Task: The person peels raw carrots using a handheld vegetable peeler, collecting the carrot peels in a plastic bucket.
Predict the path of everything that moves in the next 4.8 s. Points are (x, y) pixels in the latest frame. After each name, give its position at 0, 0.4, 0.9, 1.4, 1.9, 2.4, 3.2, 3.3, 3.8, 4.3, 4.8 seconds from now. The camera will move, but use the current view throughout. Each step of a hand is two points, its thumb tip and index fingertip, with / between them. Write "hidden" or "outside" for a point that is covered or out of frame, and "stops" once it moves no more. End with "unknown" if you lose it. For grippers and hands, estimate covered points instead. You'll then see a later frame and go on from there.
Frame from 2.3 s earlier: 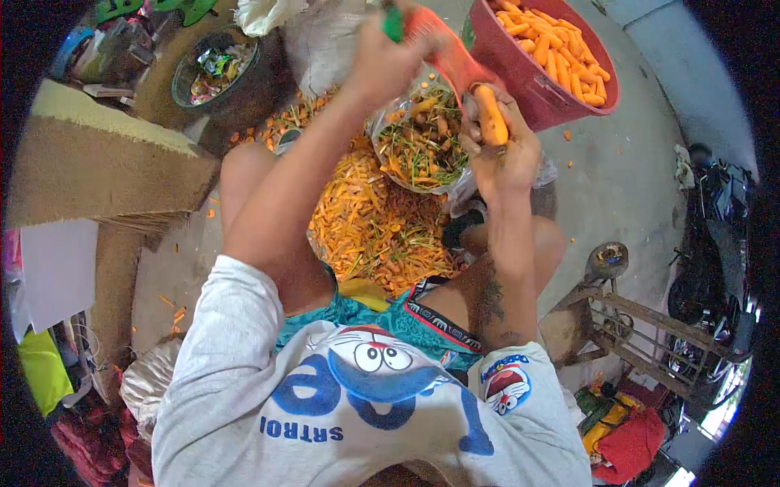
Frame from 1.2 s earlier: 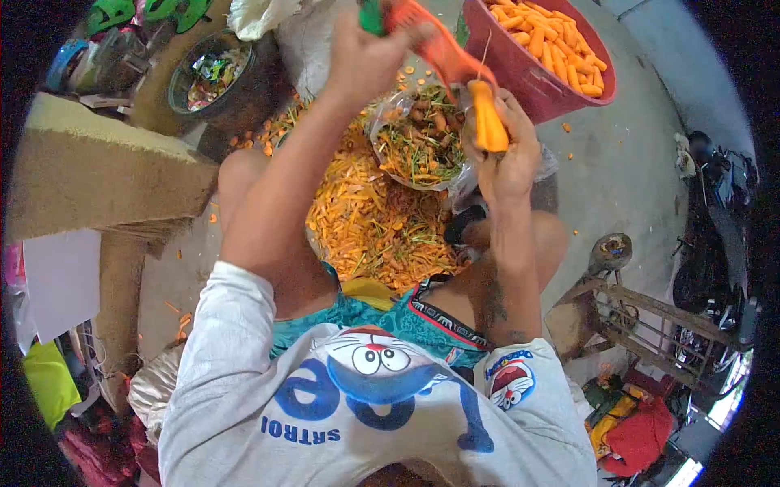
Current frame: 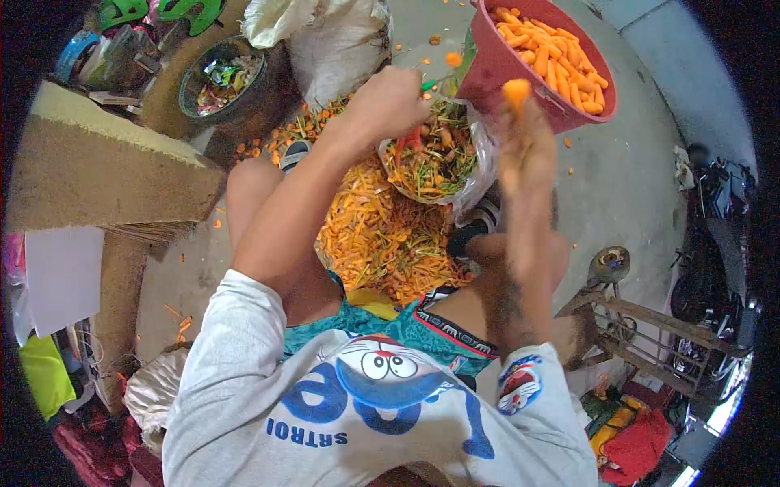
orange-red vegetable peeler: (412, 139) (377, 83) (343, 68) (345, 69) (420, 84) (432, 65) (423, 41) (471, 100) (426, 37) (479, 117) (421, 38)
green-handled knife: (431, 84) (381, 41) (346, 41) (348, 39) (434, 61) (383, 25) (363, 15) (425, 51) (361, 18) (431, 70) (351, 17)
tapered carrot: hidden hidden hidden (420, 117) (496, 66) (505, 111) (492, 126) (499, 141) (495, 131) (501, 153) (492, 134)
left hand: (415, 103)/(407, 93) (373, 63)/(369, 50) (339, 57)/(333, 49) (341, 58)/(337, 45) (408, 86)/(409, 61) (430, 49)/(422, 51) (422, 23)/(412, 20) (464, 79)/(452, 68) (412, 17)/(403, 21) (466, 74)/(455, 65) (421, 34)/(412, 31)
right hand: (532, 104)/(525, 91) (461, 79)/(454, 74) (417, 133)/(421, 123) (417, 128)/(427, 123) (514, 69)/(506, 64) (521, 104)/(494, 87) (513, 123)/(478, 105) (508, 113)/(477, 95) (513, 122)/(483, 102) (510, 117)/(481, 99) (509, 123)/(477, 106)

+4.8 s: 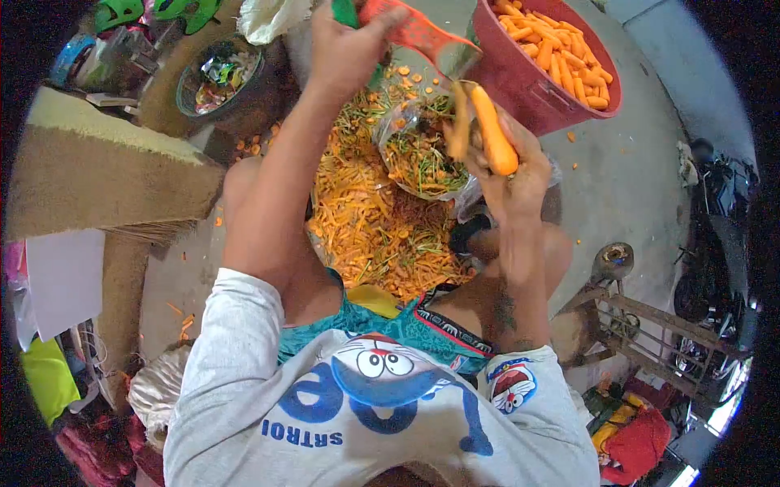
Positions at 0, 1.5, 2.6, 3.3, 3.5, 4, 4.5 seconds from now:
orange-red vegetable peeler: (418, 32) (417, 53) (404, 123) (329, 76) (327, 73) (340, 71) hidden
green-handled knife: (344, 11) (383, 30) (414, 66) (331, 32) (327, 34) (342, 31) (400, 55)
tapered carrot: (494, 131) (499, 132) (568, 68) hidden hidden hidden hidden
large carrot with a groove: hidden hidden hidden hidden (443, 126) (433, 132) (449, 79)
left hand: (418, 27)/(409, 24) (416, 43)/(408, 27) (402, 88)/(393, 76) (327, 50)/(319, 40) (323, 51)/(316, 40) (339, 50)/(329, 42) (379, 76)/(376, 58)
right hand: (512, 120)/(478, 102) (516, 120)/(482, 107) (586, 82)/(569, 67) (437, 131)/(443, 131) (437, 127)/(452, 131) (440, 139)/(432, 145) (439, 72)/(441, 73)

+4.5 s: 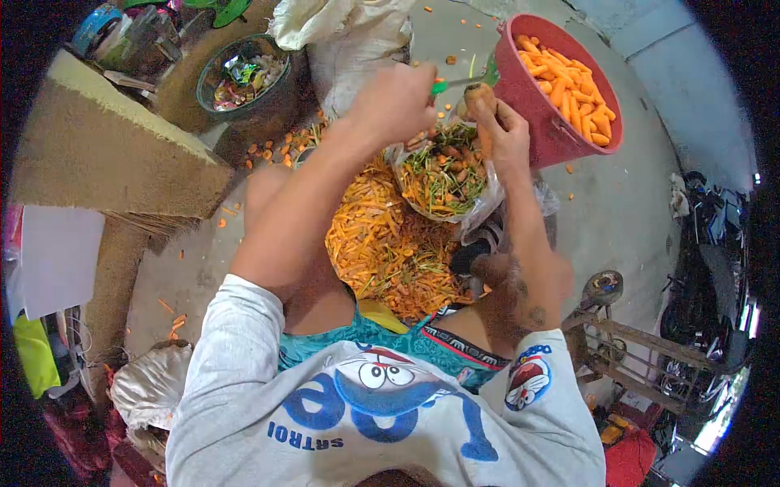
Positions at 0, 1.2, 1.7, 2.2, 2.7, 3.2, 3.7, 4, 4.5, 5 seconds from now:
orange-red vegetable peeler: hidden (476, 85) (519, 138) (460, 65) (505, 126) (503, 130) (445, 60) (473, 88) (442, 58) (473, 90)
green-handled knife: (445, 85) (433, 53) (479, 84) (405, 32) (462, 92) (454, 91) (383, 34) (419, 52) (377, 33) (416, 60)
large carrot with a groove: (483, 112) (523, 148) (533, 170) (527, 148) (527, 162) (524, 167) (522, 154) (517, 158) (522, 159) (525, 156)
left hand: (424, 101)/(422, 84) (477, 73)/(468, 71) (516, 112)/(507, 102) (462, 55)/(456, 53) (499, 102)/(487, 94) (497, 105)/(488, 98) (427, 46)/(419, 44) (468, 71)/(459, 65) (439, 48)/(429, 48) (468, 72)/(458, 69)
right hand: (476, 105)/(474, 105) (541, 146)/(516, 137) (549, 145)/(522, 135) (546, 151)/(521, 145) (543, 149)/(518, 139) (541, 152)/(513, 140) (544, 160)/(518, 151) (540, 155)/(512, 146) (543, 167)/(511, 149) (548, 163)/(518, 149)

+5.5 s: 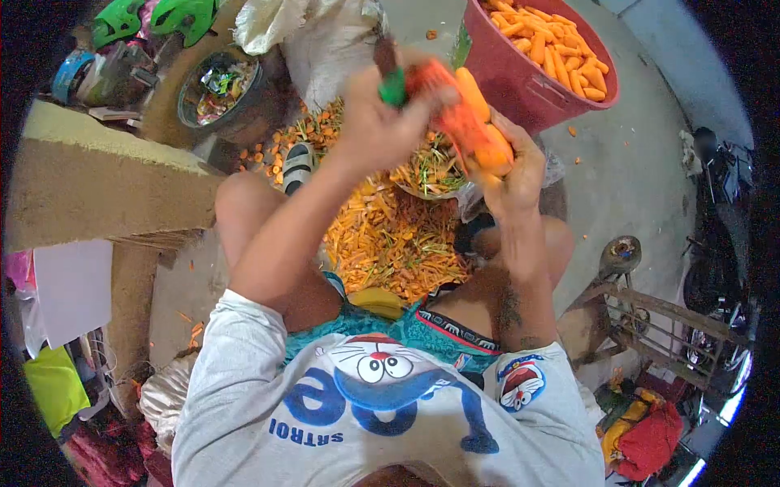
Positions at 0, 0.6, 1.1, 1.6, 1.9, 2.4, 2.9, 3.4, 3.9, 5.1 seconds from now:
orange-red vegetable peeler: (457, 117) (387, 155) (424, 168) (395, 144) (433, 154) (443, 178) (446, 177) (403, 176) (347, 129) (397, 160)
green-handled knife: (391, 80) (410, 102) (455, 109) (414, 87) (452, 99) (479, 120) (473, 121) (441, 118) (366, 59) (409, 71)
large carrot with a groove: (485, 122) (494, 130) (478, 120) (499, 97) (478, 106) (486, 100) (481, 103) (501, 139) hidden hidden
cut carrot piece: hidden hidden hidden hidden hidden hidden hidden hidden (377, 106) (450, 88)
left hand: (438, 69)/(431, 68) (398, 118)/(393, 106) (424, 128)/(423, 104) (396, 112)/(387, 103) (434, 115)/(428, 103) (459, 138)/(447, 127) (457, 138)/(443, 134) (421, 135)/(410, 126) (348, 82)/(343, 76) (388, 92)/(383, 70)
right hand: (509, 111)/(481, 100) (512, 123)/(472, 112) (477, 112)/(470, 120) (520, 103)/(521, 98) (500, 118)/(493, 111) (497, 127)/(502, 115) (490, 127)/(495, 116) (518, 145)/(502, 127) (463, 69)/(454, 70) (466, 78)/(450, 79)

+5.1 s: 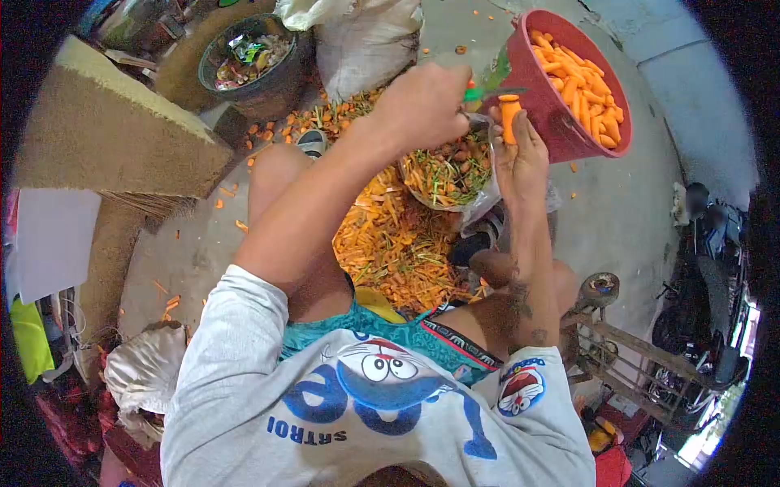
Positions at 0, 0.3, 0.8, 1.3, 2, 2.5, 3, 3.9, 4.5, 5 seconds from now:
orange-red vegetable peeler: (448, 171) (458, 182) (406, 156) (375, 113) (381, 115) (484, 84) (492, 85) (493, 87) (524, 154) (486, 78)
green-handled knife: (480, 93) (502, 134) (442, 102) (402, 50) (412, 52) (440, 37) (453, 43) (449, 52) (498, 93) (435, 50)
cut carrot piece: (509, 118) (513, 138) (602, 108) hidden hidden hidden hidden hidden hidden hidden
carrot with green stems: hidden hidden hidden hidden (447, 143) (518, 137) (527, 153) (527, 170) (532, 187) (532, 172)
left hand: (457, 107)/(455, 85) (475, 147)/(473, 127) (424, 119)/(412, 111) (386, 67)/(380, 62) (391, 70)/(386, 64) (477, 66)/(463, 69) (486, 69)/(473, 67) (491, 63)/(478, 65) (529, 130)/(522, 114) (481, 54)/(466, 59)
right hand: (526, 113)/(508, 109) (519, 137)/(515, 139) (619, 111)/(600, 97) (445, 134)/(439, 134) (452, 147)/(443, 144) (522, 121)/(505, 107) (536, 145)/(515, 128) (545, 155)/(517, 134) (546, 150)/(521, 136) (548, 160)/(518, 150)

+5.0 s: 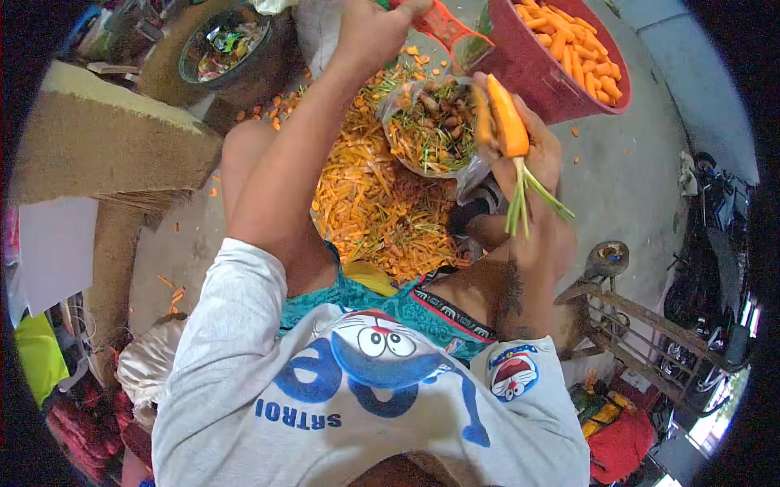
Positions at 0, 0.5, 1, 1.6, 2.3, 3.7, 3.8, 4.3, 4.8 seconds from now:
orange-red vegetable peeler: (444, 24) (495, 103) (455, 38) (474, 64) (437, 116) (393, 67) (388, 44) (320, 77) (333, 67)
green-handled knife: (383, 4) (458, 43) (390, 11) (414, 21) (451, 75) (427, 5) outside (358, 17) (364, 9)
carrot with green stems: (508, 119) (512, 138) (503, 123) (509, 127) (497, 108) hidden hidden hidden hidden
left hand: outside/(419, 8) (500, 68)/(482, 65) (448, 17)/(437, 19) (467, 39)/(454, 33) (445, 89)/(438, 68) (407, 27)/(401, 16) (396, 9)/outside (332, 36)/(330, 31) (338, 29)/(337, 23)
right hand: (526, 105)/(490, 96) (523, 96)/(494, 88) (518, 106)/(489, 100) (523, 105)/(495, 98) (495, 105)/(489, 103) (597, 38)/(575, 34) (531, 29)/(518, 28) (426, 103)/(441, 111) (436, 97)/(430, 97)

